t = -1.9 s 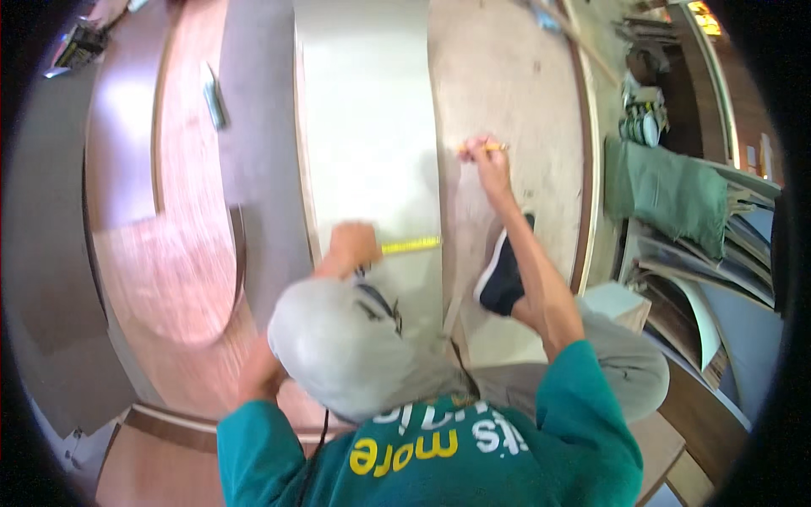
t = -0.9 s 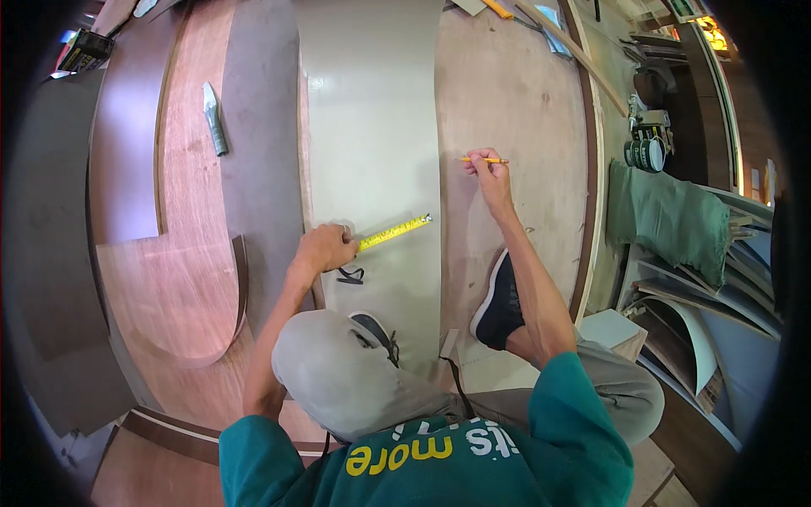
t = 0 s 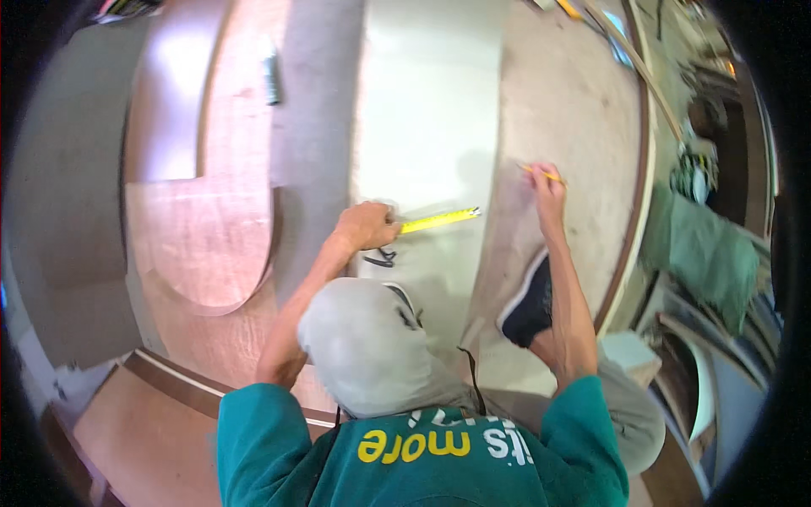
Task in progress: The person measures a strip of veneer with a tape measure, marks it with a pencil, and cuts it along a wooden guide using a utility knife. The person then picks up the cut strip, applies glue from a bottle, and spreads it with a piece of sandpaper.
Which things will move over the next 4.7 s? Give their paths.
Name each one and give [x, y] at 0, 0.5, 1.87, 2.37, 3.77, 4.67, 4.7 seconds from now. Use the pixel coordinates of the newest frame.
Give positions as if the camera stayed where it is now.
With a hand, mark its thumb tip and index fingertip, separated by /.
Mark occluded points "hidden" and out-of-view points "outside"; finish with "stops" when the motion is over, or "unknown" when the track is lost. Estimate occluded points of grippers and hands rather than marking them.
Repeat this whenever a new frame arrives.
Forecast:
yellow tape measure: [398, 227] [254, 163] [266, 180] [235, 204] [246, 192] stops
yellow pencil: [542, 174] [629, 137] hidden hidden hidden hidden hidden
long wooden guide strip: [621, 44] [621, 44] [621, 44] [621, 44] [621, 44] outside outside
left hand: [391, 225]/[380, 222] [250, 141]/[249, 157] [266, 173]/[251, 172] [276, 189]/[254, 180] [438, 47]/[443, 20] [433, 22]/outside [431, 23]/[430, 1]
right hand: [533, 166]/[527, 166] [612, 138]/[604, 126] unknown

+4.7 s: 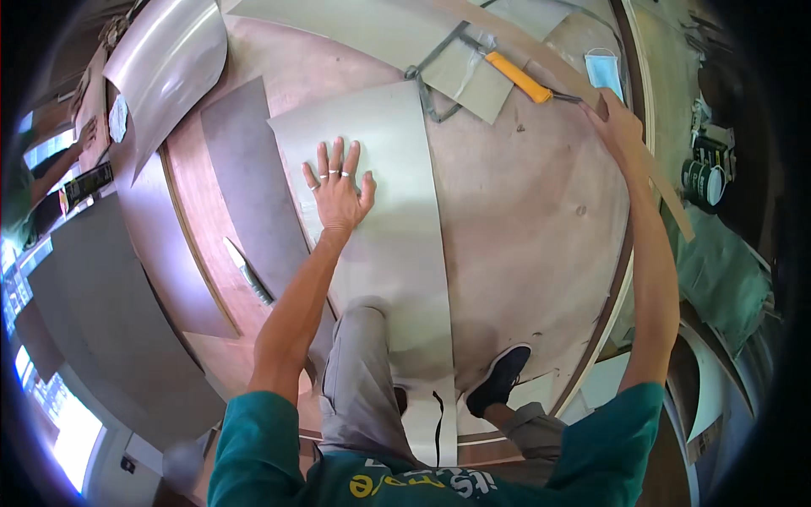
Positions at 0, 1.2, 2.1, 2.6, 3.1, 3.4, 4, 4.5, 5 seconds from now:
long wooden guide strip: [564, 71] [318, 229] [401, 272] [400, 286] [398, 289] [404, 284] [416, 283] [413, 277] [412, 312]
left hand: [369, 173]/[358, 142] [357, 149]/[355, 119] [365, 142]/[365, 126] [377, 143]/[362, 121] [385, 146]/[368, 113] [394, 139]/[381, 97] [390, 141]/[381, 92] [383, 138]/[376, 91] [376, 128]/[367, 80]
right hand: [589, 109]/[601, 96] [394, 317]/[410, 300] [414, 352]/[429, 345] [419, 352]/[435, 342] [419, 349]/[434, 339] [421, 348]/[434, 339] [419, 349]/[433, 340] [416, 350]/[430, 340] [418, 389]/[433, 383]

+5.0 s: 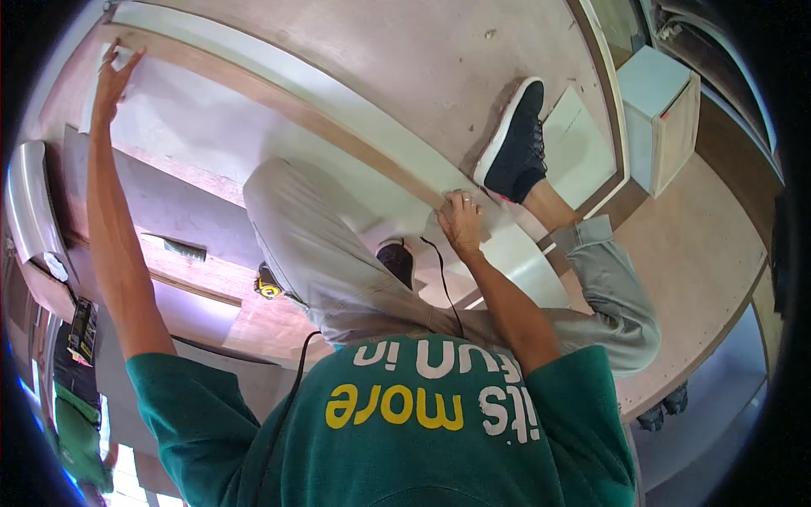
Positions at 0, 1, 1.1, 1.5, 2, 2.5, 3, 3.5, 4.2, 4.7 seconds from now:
long wooden guide strip: [329, 129] [323, 118] [319, 116] [312, 110] [289, 98] [302, 96] [339, 125] [341, 124] [334, 120] [297, 96]
left hand: [144, 48]/[120, 40] [150, 45]/[122, 35] [149, 47]/[122, 37] [152, 48]/[123, 39] [155, 48]/[124, 37] [159, 41]/[131, 29] [150, 40]/[124, 30] [154, 37]/[128, 26] [154, 38]/[127, 28] [159, 42]/[131, 27]
right hand: [440, 213]/[448, 194] [450, 208]/[453, 193] [450, 207]/[454, 192] [450, 208]/[454, 192] [452, 208]/[454, 190] [452, 209]/[456, 191] [452, 205]/[457, 190] [449, 205]/[456, 189] [449, 202]/[455, 188] [446, 198]/[455, 183]

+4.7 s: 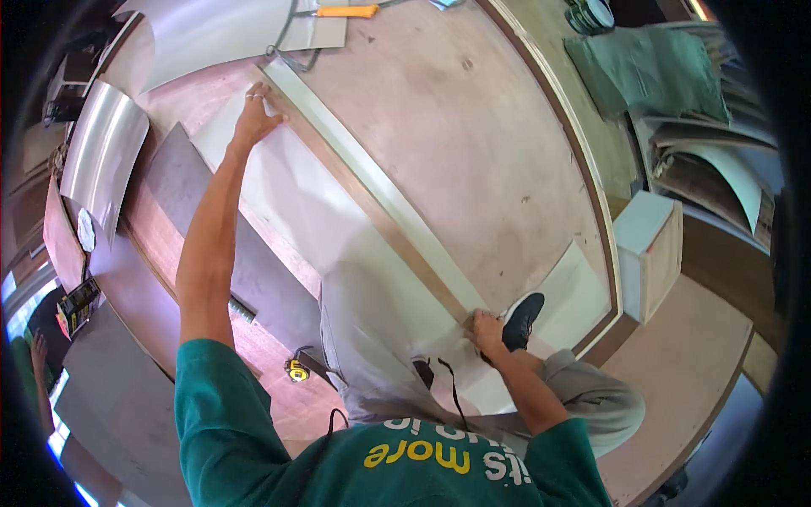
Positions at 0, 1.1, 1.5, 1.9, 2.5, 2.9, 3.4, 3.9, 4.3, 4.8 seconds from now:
long wooden guide strip: [378, 218] [355, 189] [367, 202] [367, 202] [366, 201] [367, 204] [382, 220] [372, 215] [378, 229] [384, 236]
orange utility knife: [345, 11] [354, 10] [298, 85] [281, 82] [271, 83] [280, 90] [330, 146] [380, 205] [412, 246] [437, 276]
left hand: [283, 116]/[265, 85] [289, 123]/[266, 88] [295, 129]/[265, 90] [296, 131]/[266, 88] [295, 131]/[268, 88] [294, 129]/[269, 89] [291, 125]/[260, 80] [284, 125]/[261, 83] [277, 123]/[256, 81] [274, 125]/[259, 87]
right hand: [468, 329]/[477, 317] [356, 28]/[362, 20] [309, 100]/[310, 88] [291, 97]/[288, 76] [283, 99]/[276, 78] [290, 111]/[286, 88] [349, 161]/[334, 137] [405, 236]/[388, 204] [436, 278]/[419, 243] [458, 304]/[445, 272]

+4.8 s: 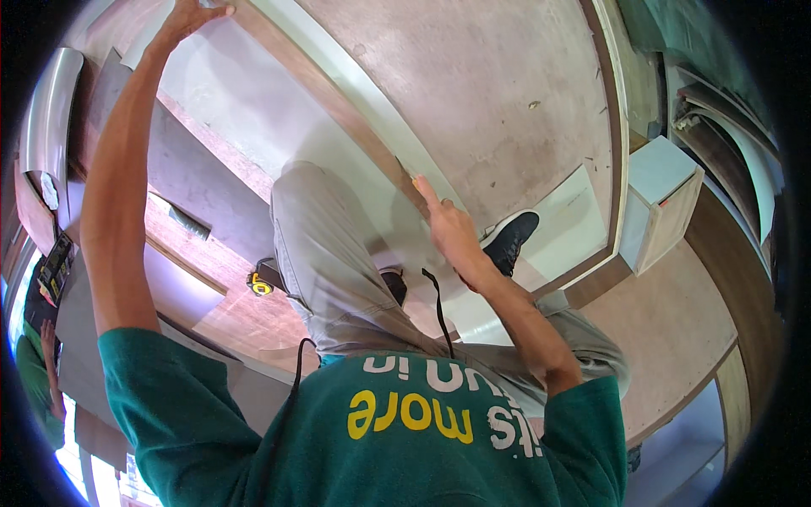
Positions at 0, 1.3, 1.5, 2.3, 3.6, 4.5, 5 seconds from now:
long wooden guide strip: [357, 129] [328, 89] [327, 88] [350, 110] [352, 133] [355, 147] [363, 148]
orange utility knife: [414, 181] outside outside [270, 20] [394, 161] [432, 215] [445, 231]
left hand: [222, 19]/outside [240, 20]/outside [241, 19]/outside [238, 15]/outside [213, 22]/outside [219, 17]/outside [223, 12]/outside
right hand: [438, 216]/[424, 177] outside outside [280, 31]/[271, 15] [414, 189]/[401, 157] [452, 242]/[439, 210] [463, 254]/[451, 224]

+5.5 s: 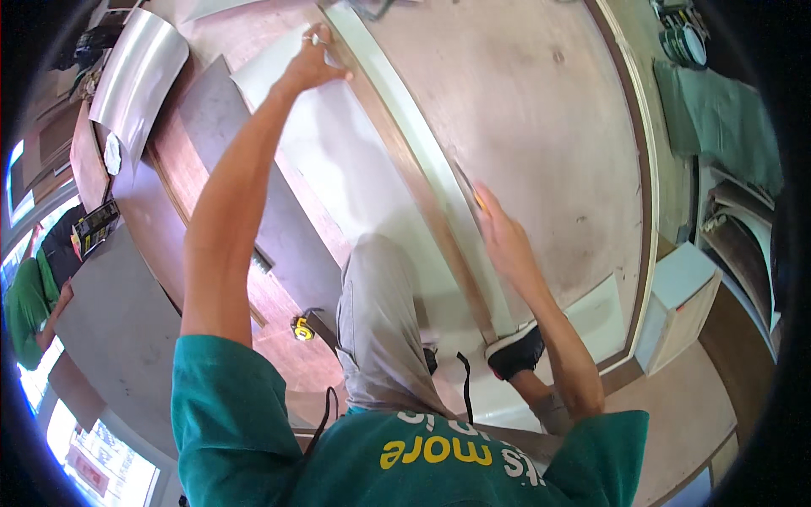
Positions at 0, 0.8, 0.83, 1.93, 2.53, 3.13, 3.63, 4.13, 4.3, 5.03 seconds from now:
long wooden guide strip: [419, 188] hidden hidden [427, 198] [406, 172] [421, 203] [422, 218] [425, 226] [423, 227] [423, 197]
orange utility knife: [476, 196] [342, 26] [342, 26] [369, 75] [409, 150] [444, 214] [462, 258] [476, 293] [477, 299] [496, 289]
right hand: [486, 212]/[482, 181] [349, 34]/[346, 17] [348, 35]/[346, 18] [371, 89]/[369, 67] [416, 163]/[410, 142] [450, 236]/[447, 214] [469, 281]/[467, 258] [483, 313]/[480, 289] [483, 319]/[481, 295] [501, 301]/[496, 276]

